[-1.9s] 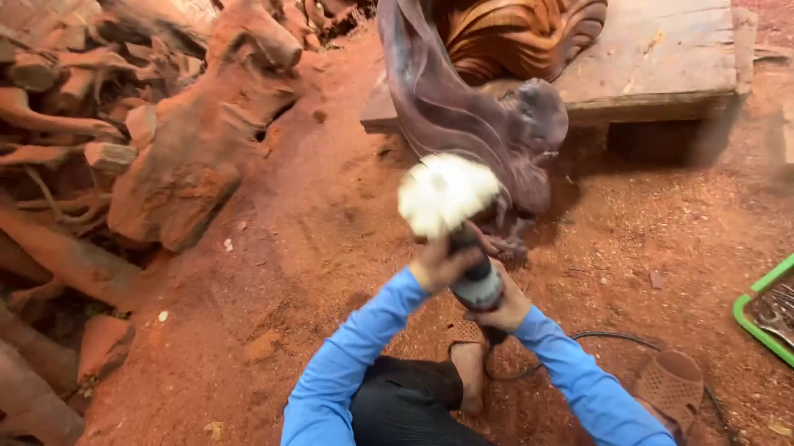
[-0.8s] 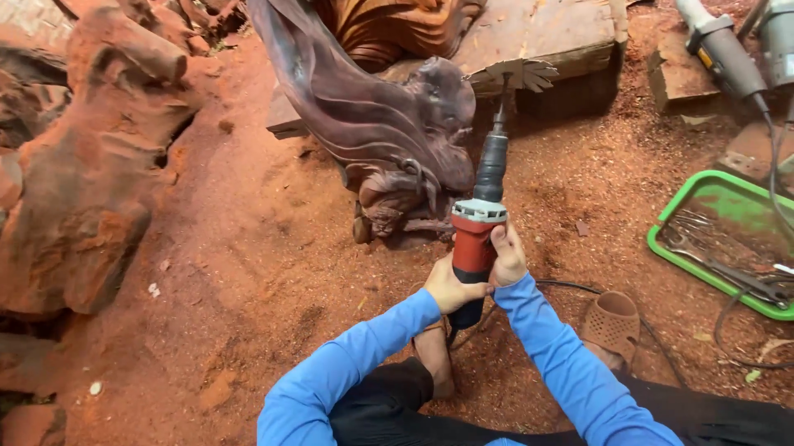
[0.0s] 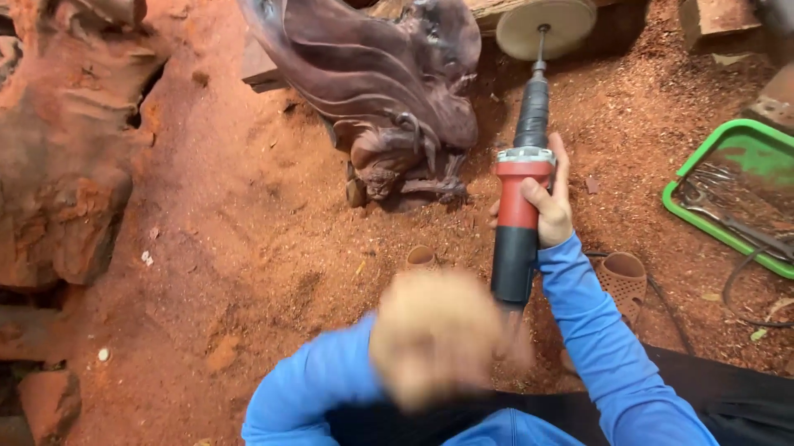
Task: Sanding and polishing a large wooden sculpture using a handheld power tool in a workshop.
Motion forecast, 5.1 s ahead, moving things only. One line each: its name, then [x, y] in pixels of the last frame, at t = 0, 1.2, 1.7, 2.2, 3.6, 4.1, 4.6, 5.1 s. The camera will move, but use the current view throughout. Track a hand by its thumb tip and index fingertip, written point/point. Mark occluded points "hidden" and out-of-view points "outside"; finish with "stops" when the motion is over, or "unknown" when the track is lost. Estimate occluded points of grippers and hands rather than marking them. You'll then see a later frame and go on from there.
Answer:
red and black power grinder with sanding wheel: [525, 167] [457, 160] [427, 116] [388, 105] [398, 100] [402, 105] stops
left hand: [484, 368]/[484, 363] [469, 137]/[467, 118] [435, 100]/[436, 76] [399, 82]/[408, 75] [408, 75]/[414, 78] [413, 81]/[419, 83] stops
right hand: [524, 185]/[555, 132] [444, 175]/[474, 121] [398, 139]/[441, 76] [355, 121]/[408, 74] [363, 114]/[414, 57] [369, 119]/[422, 64] [367, 117]/[424, 63] [372, 121]/[426, 65]

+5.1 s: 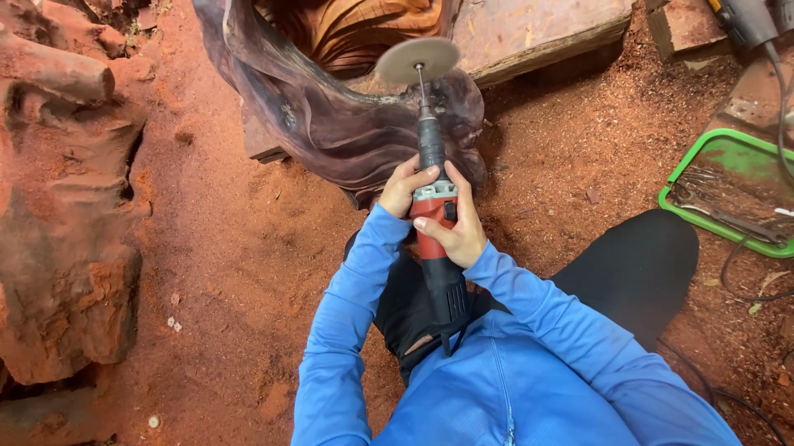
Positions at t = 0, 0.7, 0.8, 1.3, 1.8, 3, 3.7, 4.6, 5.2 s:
red and black power grinder with sanding wheel: [434, 196] [444, 189] [443, 186] [441, 187] [439, 188] [451, 182] [503, 189] [483, 216] [479, 223]
left hand: [438, 170]/[440, 163] [447, 163]/[448, 155] [445, 162]/[447, 155] [442, 161]/[444, 155] [438, 161]/[441, 155] [453, 156]/[455, 151] [514, 166]/[510, 156] [498, 195]/[493, 182] [493, 203]/[489, 189]
right hand: [413, 220]/[447, 159] [425, 216]/[458, 154] [427, 214]/[455, 153] [423, 216]/[450, 152] [424, 218]/[446, 153] [432, 210]/[463, 149] [494, 213]/[520, 161] [470, 236]/[501, 186] [468, 244]/[499, 196]

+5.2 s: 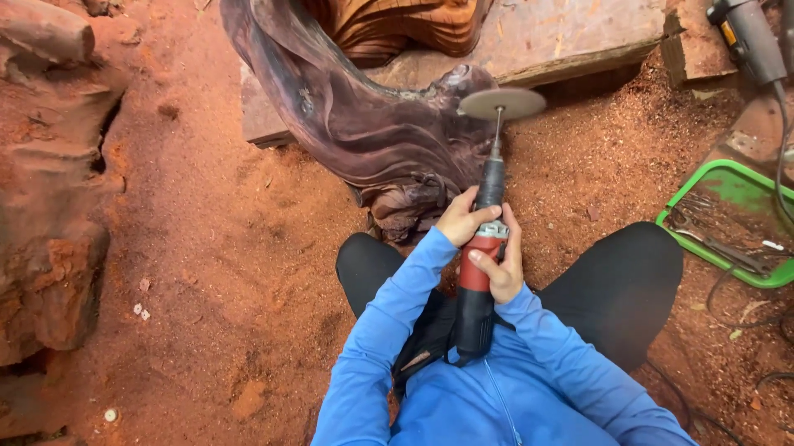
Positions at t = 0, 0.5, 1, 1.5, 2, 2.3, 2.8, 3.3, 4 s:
red and black power grinder with sanding wheel: [488, 232] [472, 232] [471, 232] [505, 235] [507, 228] [505, 214] [504, 199] [500, 205] [473, 215]
left hand: [503, 212]/[498, 198] [484, 211]/[483, 195] [483, 214]/[483, 198] [522, 218]/[513, 205] [525, 211]/[516, 199] [526, 196]/[517, 182] [519, 179]/[511, 164] [514, 185]/[509, 167] [483, 192]/[475, 171]
right hand: [478, 251]/[510, 206] [464, 251]/[500, 205] [456, 252]/[493, 207] [497, 250]/[529, 208] [500, 245]/[531, 202] [495, 232]/[528, 189] [498, 219]/[530, 168] [491, 229]/[523, 175] [472, 243]/[497, 182]

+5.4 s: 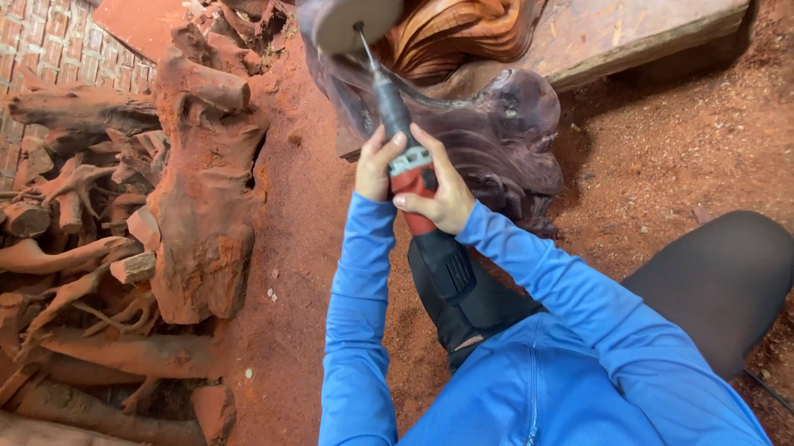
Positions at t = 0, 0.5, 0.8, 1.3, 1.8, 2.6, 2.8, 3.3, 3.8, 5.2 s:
red and black power grinder with sanding wheel: [409, 164] [421, 188] [433, 185] [439, 197] [427, 221] [380, 249] [372, 252] [363, 251] [363, 252] [382, 249]
left hand: [406, 139]/[405, 121] [409, 126]/[415, 116] [426, 119]/[429, 121] [438, 131]/[436, 134] [431, 153]/[431, 158] [406, 189]/[398, 160] [401, 199]/[388, 155] [393, 195]/[386, 159] [394, 197]/[388, 164] [412, 197]/[413, 171]
right hand: [389, 202]/[410, 123] [415, 232]/[420, 152] [427, 223]/[433, 148] [431, 242]/[432, 161] [427, 321]/[455, 239] [365, 335]/[371, 295] [353, 333]/[358, 298] [343, 324]/[346, 301] [336, 325]/[343, 306] [368, 310]/[365, 287]

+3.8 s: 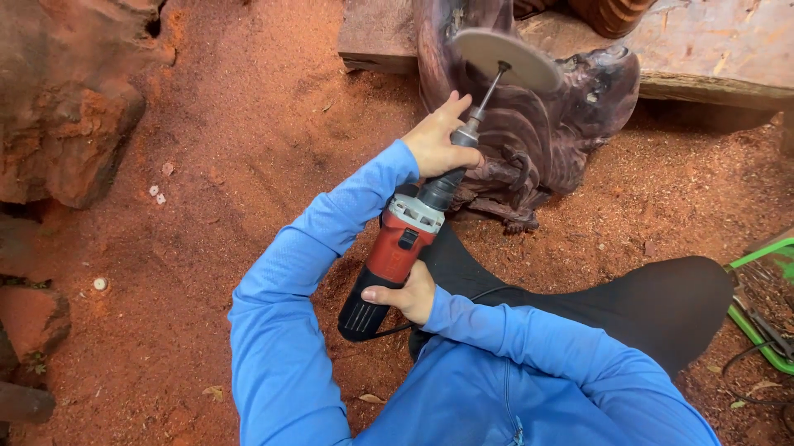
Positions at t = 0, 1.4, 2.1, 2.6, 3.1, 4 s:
red and black power grinder with sanding wheel: [416, 214] [432, 216] [530, 236] [513, 232] [523, 232] [528, 222]
left hand: [479, 163]/[469, 115] [492, 169]/[491, 135] [576, 182]/[563, 163] [547, 163]/[540, 155] [551, 161]/[547, 143] [560, 154]/[554, 137]
right hand: [364, 295]/[371, 272] [397, 282]/[395, 254] [503, 296]/[512, 245] [512, 281]/[548, 208] [521, 283]/[556, 207] [523, 277]/[562, 204]

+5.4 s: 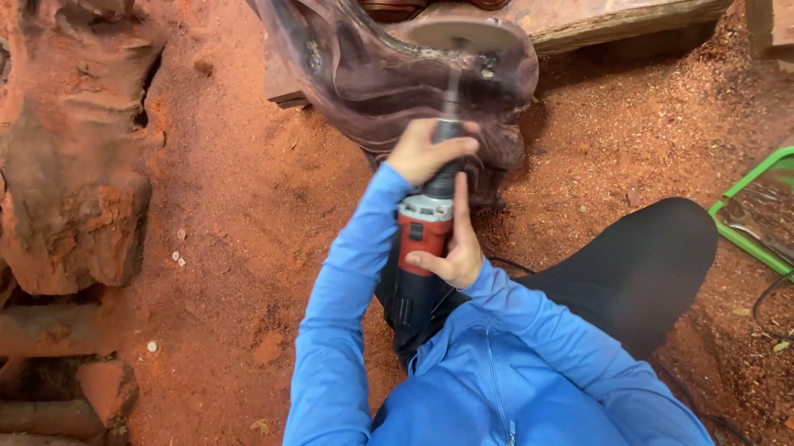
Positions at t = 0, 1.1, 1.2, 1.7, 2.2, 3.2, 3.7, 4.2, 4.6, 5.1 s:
red and black power grinder with sanding wheel: [427, 209] [402, 161] [404, 158] [390, 158] [387, 158] [386, 164] [402, 159] [402, 191] [394, 183] [392, 182]
left hand: [475, 150]/[471, 141] [448, 144]/[437, 129] [443, 140]/[434, 125] [432, 126]/[420, 112] [427, 120]/[414, 108] [425, 123]/[410, 114] [445, 137]/[426, 126] [452, 144]/[435, 140] [441, 139]/[424, 133] [435, 136]/[421, 130]
right hand: [396, 266]/[458, 178] [391, 151]/[410, 159] [394, 151]/[408, 154] [380, 152]/[389, 149] [383, 153]/[376, 147] [384, 165]/[370, 157] [395, 166]/[383, 167] [386, 173]/[393, 168] [389, 162]/[394, 167] [387, 161]/[391, 166]

